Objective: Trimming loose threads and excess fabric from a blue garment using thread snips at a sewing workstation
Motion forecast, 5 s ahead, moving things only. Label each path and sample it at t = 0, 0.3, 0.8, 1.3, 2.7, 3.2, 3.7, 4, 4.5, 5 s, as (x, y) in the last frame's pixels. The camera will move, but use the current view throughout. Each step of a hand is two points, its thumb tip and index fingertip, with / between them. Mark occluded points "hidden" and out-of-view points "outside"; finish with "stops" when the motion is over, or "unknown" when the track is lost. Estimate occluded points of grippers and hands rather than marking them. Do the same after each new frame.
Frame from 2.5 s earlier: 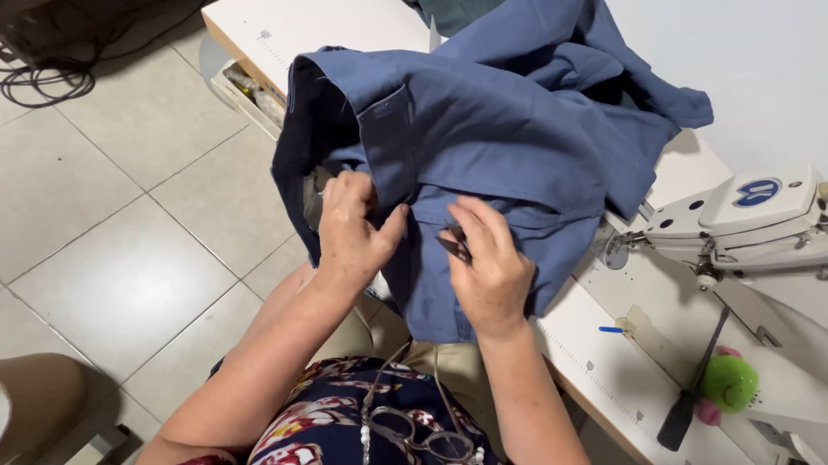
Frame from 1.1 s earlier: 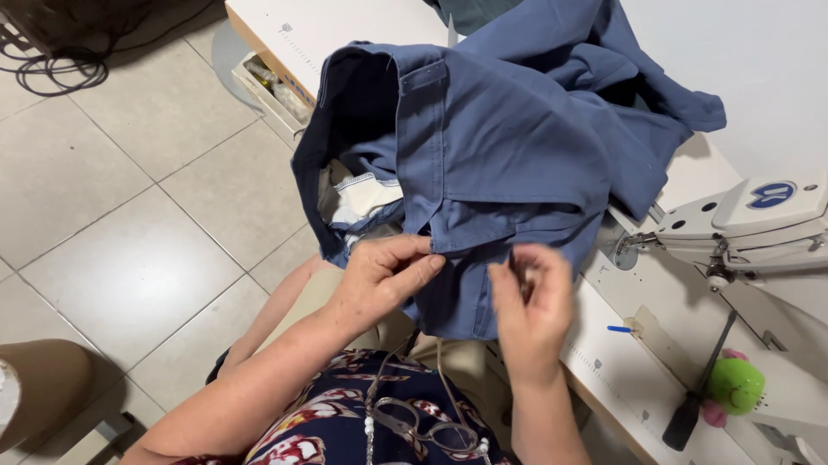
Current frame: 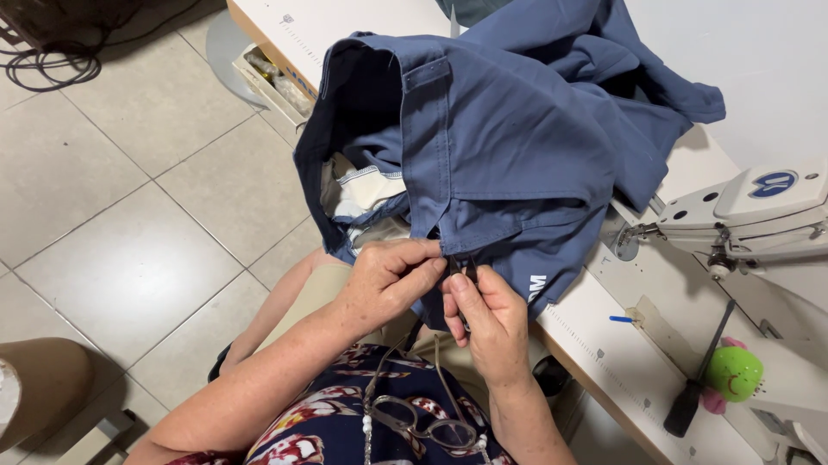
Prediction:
left hand: (440, 261)/(436, 279) (442, 264)/(450, 253) (448, 268)/(463, 263) (450, 271)/(446, 284) (440, 282)/(458, 272) (453, 264)/(447, 295) (446, 257)/(433, 292) (443, 256)/(434, 288) (441, 253)/(432, 283) (446, 266)/(419, 287)
right hand: (456, 278)/(445, 293) (456, 275)/(443, 292) (465, 281)/(448, 292) (461, 282)/(449, 294) (461, 284)/(447, 297) (456, 294)/(443, 304) (460, 277)/(445, 293) (458, 279)/(445, 296) (451, 278)/(438, 293) (455, 277)/(453, 309)

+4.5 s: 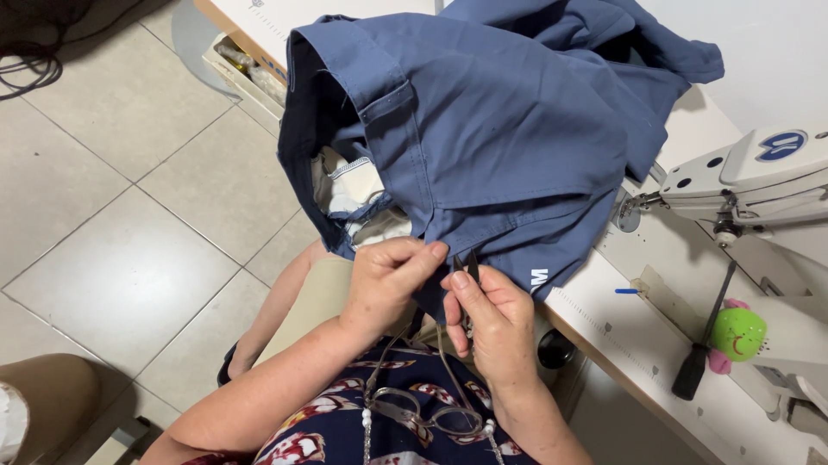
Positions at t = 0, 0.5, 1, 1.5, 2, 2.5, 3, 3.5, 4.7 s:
blue trousers: (492, 121) (495, 129) (492, 127) (492, 128) (491, 139) (492, 142) (494, 147) (491, 163) (487, 167)
black thread snips: (468, 270) (474, 268) (474, 276) (473, 277) (476, 277) (485, 305) (490, 303) (488, 303) (495, 302)
left hand: (443, 248)/(437, 279) (450, 262)/(424, 285) (452, 244)/(409, 280) (450, 249)/(407, 283) (456, 273)/(413, 297) (457, 272)/(412, 304) (462, 283)/(409, 306) (463, 301)/(420, 315) (469, 294)/(466, 311)
right hand: (456, 272)/(443, 288) (460, 271)/(460, 304) (461, 279)/(449, 296) (462, 280)/(448, 296) (464, 281)/(465, 312) (476, 312)/(458, 315) (480, 306)/(464, 318) (477, 306)/(468, 324) (489, 303)/(473, 312)

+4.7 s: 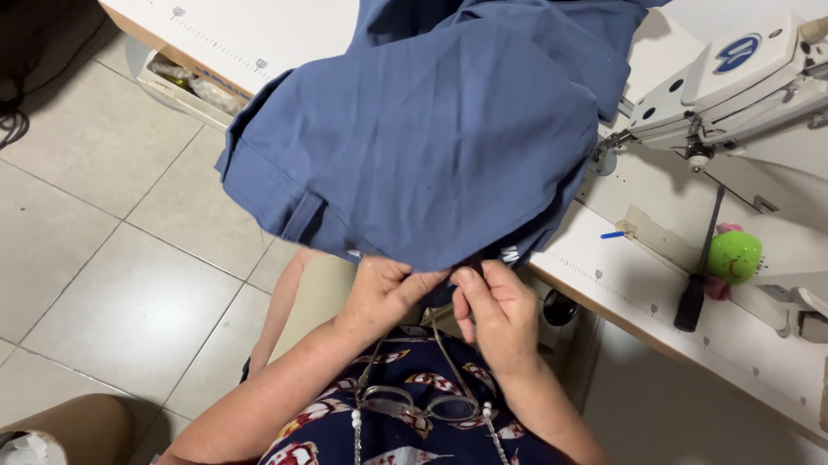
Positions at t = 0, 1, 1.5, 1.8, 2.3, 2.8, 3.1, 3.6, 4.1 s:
blue trousers: (440, 134) (444, 128) (452, 130) (451, 133) (453, 120) (465, 105) (462, 102) (461, 103) (459, 144)
black thread snips: (471, 269) (517, 266) (527, 258) (521, 270) (548, 244) (560, 204) (588, 212) (614, 246) (590, 304)
left hand: (445, 265)/(445, 283) (437, 244)/(401, 244) (468, 264)/(467, 261) (472, 263)/(468, 262) (510, 258)/(502, 232) (514, 193)/(508, 189) (520, 214)/(515, 209) (517, 240)/(509, 248) (526, 297)/(510, 300)
right hand: (464, 270)/(451, 283) (481, 261)/(492, 291) (489, 266)/(498, 279) (466, 277)/(491, 280) (515, 265)/(528, 246) (515, 209)/(537, 222) (533, 228)/(559, 234) (591, 245)/(574, 241) (545, 304)/(551, 303)

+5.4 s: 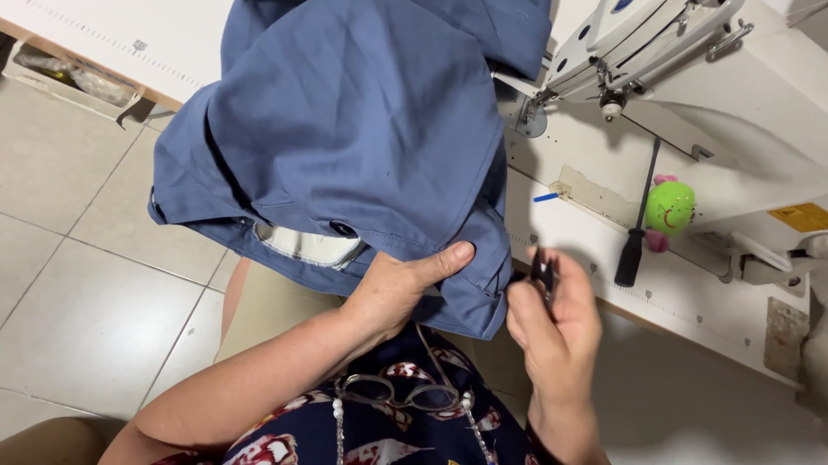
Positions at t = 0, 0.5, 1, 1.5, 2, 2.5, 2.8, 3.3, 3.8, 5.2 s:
blue trousers: (362, 123) (365, 135) (366, 140) (372, 142) (372, 142) (370, 141) (369, 142) (370, 143) (367, 139) (363, 131)
black thread snips: (543, 278) (508, 321) (501, 322) (500, 321) (498, 330) (494, 338) (501, 333) (496, 331) (486, 317) (485, 314)
left hand: (468, 248)/(467, 217) (473, 295)/(465, 256) (480, 312)/(473, 275) (475, 311)/(472, 296) (473, 288)/(468, 281) (469, 286)/(463, 291) (477, 322)/(470, 313) (475, 314)/(473, 322) (464, 306)/(449, 307) (462, 285)/(454, 272)
right hand: (516, 286)/(531, 252) (499, 329)/(498, 356) (488, 333)/(483, 344) (489, 328)/(481, 344) (490, 339)/(479, 330) (484, 344)/(474, 337) (493, 344)/(485, 327) (488, 339)/(475, 341) (476, 325)/(468, 344) (479, 324)/(474, 306)

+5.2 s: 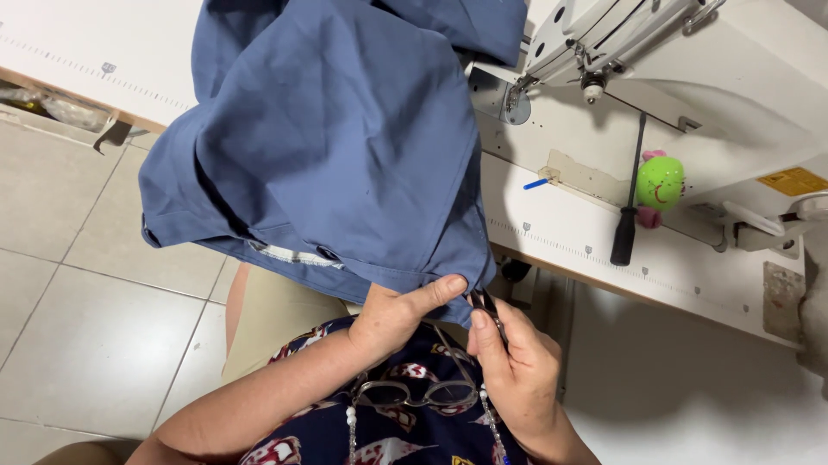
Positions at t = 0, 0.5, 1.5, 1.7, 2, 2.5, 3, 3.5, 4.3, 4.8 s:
black thread snips: (485, 307) (498, 303) (495, 295) (491, 296) (494, 299) (507, 286) (497, 292) (494, 288) (492, 287) (493, 279)
left hand: (459, 280)/(451, 268) (460, 294)/(449, 278) (461, 293)/(458, 278) (465, 285)/(454, 269) (468, 289)/(456, 265) (472, 304)/(465, 276) (454, 290)/(448, 262) (461, 282)/(455, 259) (454, 281)/(449, 256) (454, 291)/(453, 262)
right hand: (480, 318)/(474, 300) (487, 314)/(488, 324) (483, 305)/(483, 315) (480, 305)/(483, 314) (487, 309)/(484, 317) (496, 298)/(494, 306) (487, 301)/(484, 315) (483, 297)/(482, 310) (482, 295)/(481, 312) (481, 286)/(482, 295)

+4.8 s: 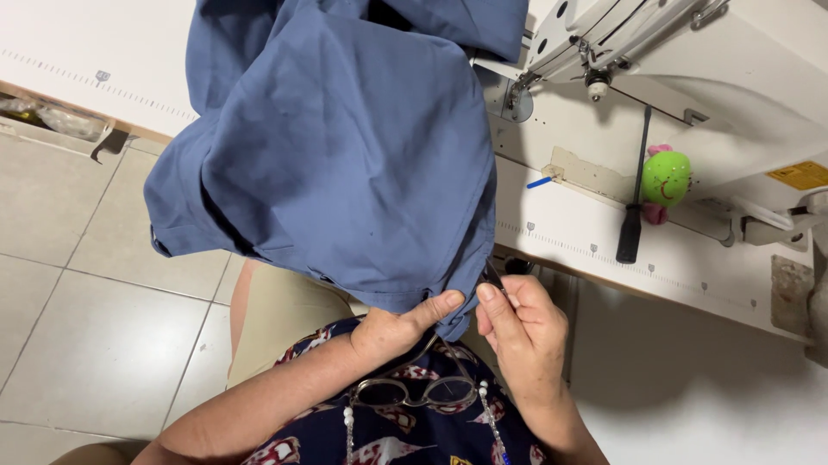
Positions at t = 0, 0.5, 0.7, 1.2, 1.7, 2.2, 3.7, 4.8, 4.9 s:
black thread snips: (495, 282) (502, 282) (497, 277) (522, 267) (532, 269) (510, 286) (493, 285) (497, 272) (496, 270)
left hand: (456, 294)/(455, 264) (456, 294)/(454, 264) (453, 293)/(452, 264) (410, 249)/(412, 226) (459, 285)/(448, 244) (450, 247)/(450, 227) (476, 279)/(473, 275) (467, 289)/(453, 244) (466, 288)/(453, 244)
right hand: (483, 289)/(485, 298) (490, 290)/(488, 301) (486, 285)/(485, 293) (480, 272)/(497, 287) (484, 268)/(500, 270) (480, 267)/(501, 273) (495, 298)/(483, 314) (494, 285)/(482, 292) (492, 282)/(482, 288)

